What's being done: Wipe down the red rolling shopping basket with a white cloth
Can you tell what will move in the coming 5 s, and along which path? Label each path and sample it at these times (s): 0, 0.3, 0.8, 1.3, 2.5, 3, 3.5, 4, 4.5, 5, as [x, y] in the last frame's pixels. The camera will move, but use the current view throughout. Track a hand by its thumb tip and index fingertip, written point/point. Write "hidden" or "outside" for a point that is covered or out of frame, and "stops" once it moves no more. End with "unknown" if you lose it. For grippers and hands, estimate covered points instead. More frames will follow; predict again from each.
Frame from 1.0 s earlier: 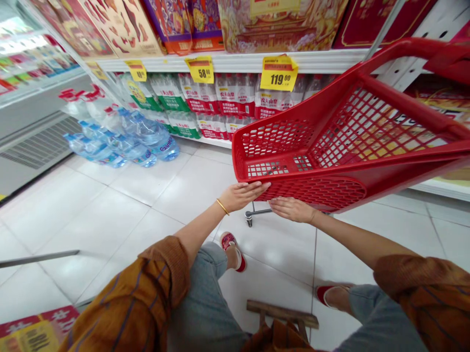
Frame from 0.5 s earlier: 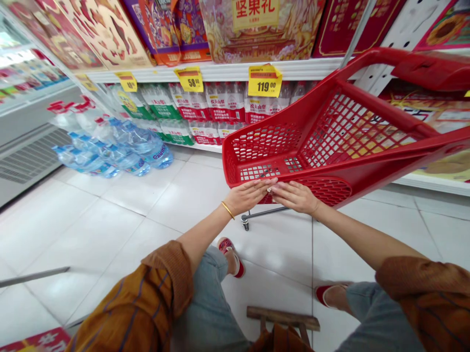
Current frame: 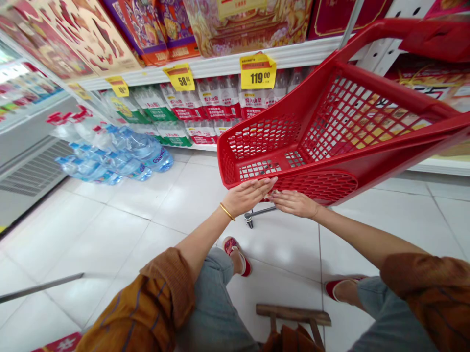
white cloth: [270, 195] [274, 202] [281, 182] [281, 192] [286, 181] [284, 194] [299, 180] [297, 182] [292, 196] [310, 177]
left hand: [258, 194]/[273, 186] [258, 195]/[275, 187] [265, 197]/[278, 190] [266, 196]/[280, 189] [270, 194]/[283, 186] [272, 193]/[287, 187] [276, 191]/[291, 185] [276, 189]/[293, 182] [275, 189]/[293, 184] [282, 188]/[299, 183]
right hand: [280, 206]/[270, 206] [281, 212]/[272, 211] [286, 196]/[280, 197] [290, 202]/[281, 202] [298, 193]/[287, 189] [292, 204]/[282, 201] [302, 194]/[295, 192] [302, 193]/[297, 188] [299, 204]/[290, 200] [315, 187]/[307, 181]

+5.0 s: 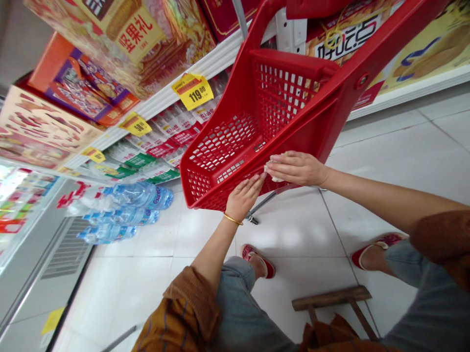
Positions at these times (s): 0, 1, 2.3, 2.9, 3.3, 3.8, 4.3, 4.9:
white cloth: [271, 171] [274, 186] [284, 191] [288, 172] [288, 181] [293, 187] [286, 180] [288, 183]
left hand: [254, 191]/[266, 179] [255, 192]/[270, 181] [257, 185]/[273, 175] [264, 185]/[279, 174] [261, 184]/[277, 173] [259, 186]/[275, 174] stops
right hand: [281, 178]/[268, 177] [285, 193]/[274, 195] [291, 197]/[281, 195] [295, 178]/[286, 177] [297, 188]/[287, 188] [299, 194]/[289, 194] [297, 185]/[286, 187] [298, 189]/[288, 191]

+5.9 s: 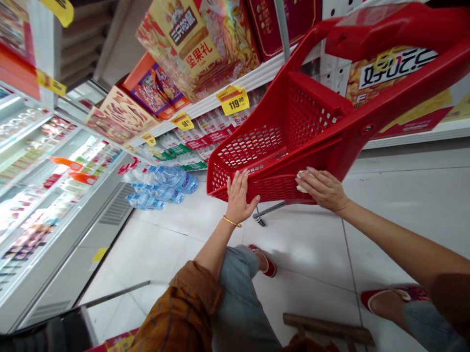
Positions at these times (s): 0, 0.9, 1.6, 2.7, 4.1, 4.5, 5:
white cloth: [302, 182] [271, 184] [274, 180] [272, 181] [230, 194] [219, 200] [217, 201]
left hand: [260, 196]/[248, 173] [254, 202]/[252, 173] [247, 201]/[252, 174] [232, 203]/[233, 179] [216, 204]/[218, 184] [216, 207]/[217, 184] [216, 204]/[220, 188]
right hand: [302, 189]/[296, 182] [276, 188]/[263, 188] [286, 185]/[272, 186] [286, 182]/[266, 184] [241, 195]/[225, 196] [225, 202]/[215, 201] [221, 202]/[214, 200]

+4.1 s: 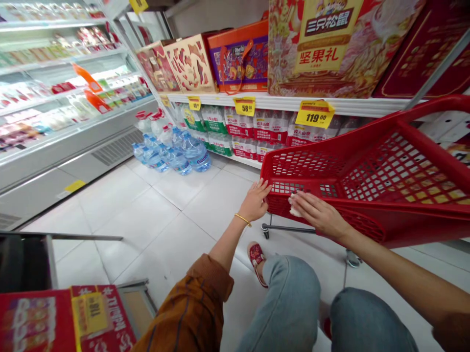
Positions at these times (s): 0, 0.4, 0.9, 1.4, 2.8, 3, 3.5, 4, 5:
white cloth: [295, 205] [274, 204] [271, 203] [284, 203] [311, 205] [322, 207] [322, 208] [342, 210] [360, 209]
red rolling shopping basket: [349, 186] [349, 186] [349, 186] [349, 186] [346, 180] [346, 179] [344, 178] [339, 180] [343, 179]
left hand: [264, 204]/[275, 186] [261, 207]/[274, 186] [261, 204]/[272, 191] [257, 205]/[271, 191] [288, 201]/[287, 191] [289, 202]/[287, 191] [304, 205]/[307, 192] [307, 202]/[306, 193] [338, 207]/[339, 194]
right hand: [305, 211]/[290, 205] [280, 209]/[270, 203] [275, 207]/[267, 201] [288, 208]/[280, 202] [320, 204]/[310, 196] [330, 206]/[318, 199] [332, 205]/[321, 199] [347, 208]/[338, 200] [368, 209]/[356, 201]

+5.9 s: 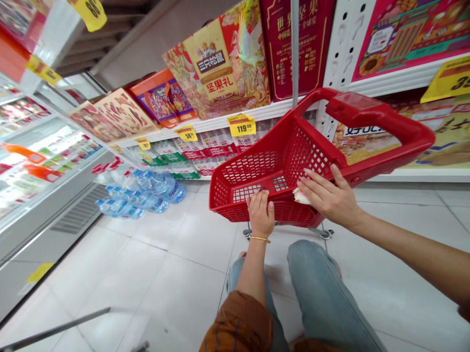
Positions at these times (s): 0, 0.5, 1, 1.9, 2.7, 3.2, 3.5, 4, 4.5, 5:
white cloth: [302, 196] [302, 197] [308, 193] [317, 191] [329, 194] [313, 206] [313, 210] [331, 199] [311, 209] [303, 219]
red rolling shopping basket: [284, 172] [282, 174] [281, 173] [285, 174] [304, 174] [308, 173] [310, 172] [305, 169] [295, 167] [292, 166]
left hand: [269, 203]/[268, 192] [295, 198]/[290, 181] [291, 198]/[289, 185] [322, 199]/[309, 172] [331, 203]/[310, 173] [328, 202]/[307, 172] [328, 203]/[306, 171] [323, 205]/[330, 189] [301, 200]/[308, 191] [295, 203]/[309, 196]
right hand: [307, 193]/[297, 188] [306, 193]/[296, 187] [313, 191]/[302, 186] [323, 190]/[312, 182] [326, 201]/[336, 189] [311, 209]/[308, 198] [303, 218]/[311, 201] [313, 203]/[318, 194] [307, 213]/[298, 207] [304, 223]/[294, 219]

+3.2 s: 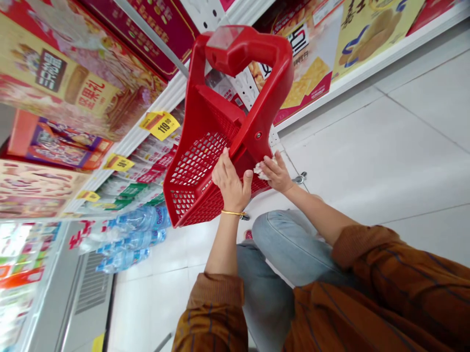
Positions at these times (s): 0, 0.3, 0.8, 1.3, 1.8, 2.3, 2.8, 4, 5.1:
white cloth: [261, 171] [264, 174] [268, 158] [264, 173] [266, 183] [262, 183] [271, 186] [258, 168] [234, 149]
red rolling shopping basket: [220, 152] [222, 150] [223, 147] [222, 146] [220, 146] [217, 146] [218, 146] [219, 146] [199, 157]
left hand: [251, 172]/[224, 149] [252, 172]/[223, 149] [259, 170]/[258, 151] [246, 174]/[247, 161] [244, 178]/[251, 164] [247, 180]/[253, 169] [248, 180]/[258, 171] [235, 176]/[249, 161] [236, 163]/[229, 138]
right hand: [262, 174]/[253, 167] [260, 186]/[259, 166] [257, 170]/[252, 161] [262, 179]/[251, 179] [269, 186]/[258, 188] [265, 185]/[259, 189] [273, 188]/[265, 192] [256, 173]/[246, 177] [242, 150]/[224, 146]

